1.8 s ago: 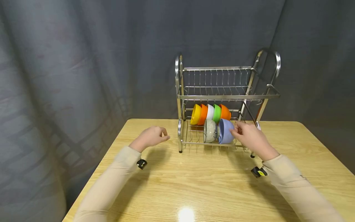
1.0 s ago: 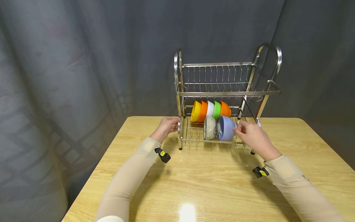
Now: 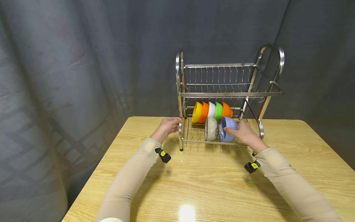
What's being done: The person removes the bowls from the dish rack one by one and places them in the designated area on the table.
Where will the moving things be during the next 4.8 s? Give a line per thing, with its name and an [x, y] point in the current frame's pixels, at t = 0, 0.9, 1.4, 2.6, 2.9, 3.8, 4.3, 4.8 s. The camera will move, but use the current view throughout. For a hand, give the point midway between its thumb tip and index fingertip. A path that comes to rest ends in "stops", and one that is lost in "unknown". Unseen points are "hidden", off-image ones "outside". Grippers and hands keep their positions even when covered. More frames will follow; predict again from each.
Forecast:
light blue plastic bowl: [229, 129] [210, 141] [210, 142] [207, 138] [206, 137] [154, 107] [170, 121] [171, 122]
left hand: [183, 122] [183, 121] [184, 118] [196, 135] [195, 135] [148, 111] [163, 120] [164, 122]
right hand: [235, 125] [225, 136] [225, 137] unknown

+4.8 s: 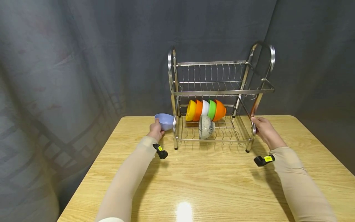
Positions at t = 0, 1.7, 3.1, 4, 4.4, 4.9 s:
speckled ceramic bowl with fish pattern: [206, 127] [206, 127] [216, 117] [206, 138] stops
left hand: [158, 121] [177, 120] [177, 120] [173, 112] [194, 130] [196, 134]
right hand: [255, 120] [247, 116] [227, 112] [221, 134] [221, 132] [222, 131]

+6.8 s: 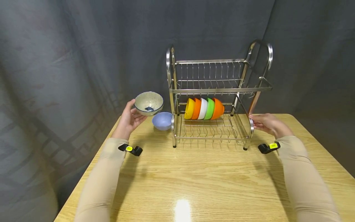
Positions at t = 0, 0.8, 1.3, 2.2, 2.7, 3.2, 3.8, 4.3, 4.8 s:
speckled ceramic bowl with fish pattern: [149, 104] [162, 117] [162, 116] stops
left hand: [141, 104] [157, 110] [156, 112] [168, 111] [175, 117] stops

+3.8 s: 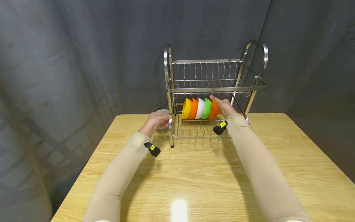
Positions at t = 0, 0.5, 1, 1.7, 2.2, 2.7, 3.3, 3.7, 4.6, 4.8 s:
orange plastic bowl: [215, 109] [214, 109] [220, 107] [204, 130] [202, 138] [202, 137] [202, 136] [203, 135] [142, 102] [141, 104]
left hand: [173, 117] [173, 117] [173, 117] [172, 117] [170, 111] [193, 132] [193, 132] [194, 131] [137, 100] [132, 106]
right hand: [216, 101] [218, 105] [223, 106] [217, 125] [215, 134] [215, 133] [227, 123] [254, 110] [248, 116] [248, 116]

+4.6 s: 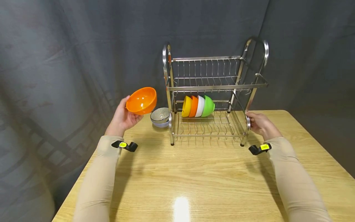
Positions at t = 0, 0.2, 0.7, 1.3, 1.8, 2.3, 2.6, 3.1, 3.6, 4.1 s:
orange plastic bowl: [141, 101] [140, 103] [140, 114] [140, 119] stops
left hand: [137, 99] [132, 105] [133, 115] [132, 120] [134, 122] [135, 112] [168, 111] [171, 115] stops
right hand: [249, 114] [249, 114] [249, 114] [250, 115] [250, 115] [250, 115] [250, 115] [252, 116] [224, 99] [210, 104]

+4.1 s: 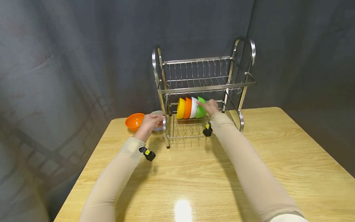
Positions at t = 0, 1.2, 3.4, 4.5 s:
green plastic bowl: [201, 108] [211, 105] [194, 127] [133, 109]
left hand: [166, 118] [165, 118] [183, 126] [121, 108]
right hand: [203, 105] [219, 103] unknown

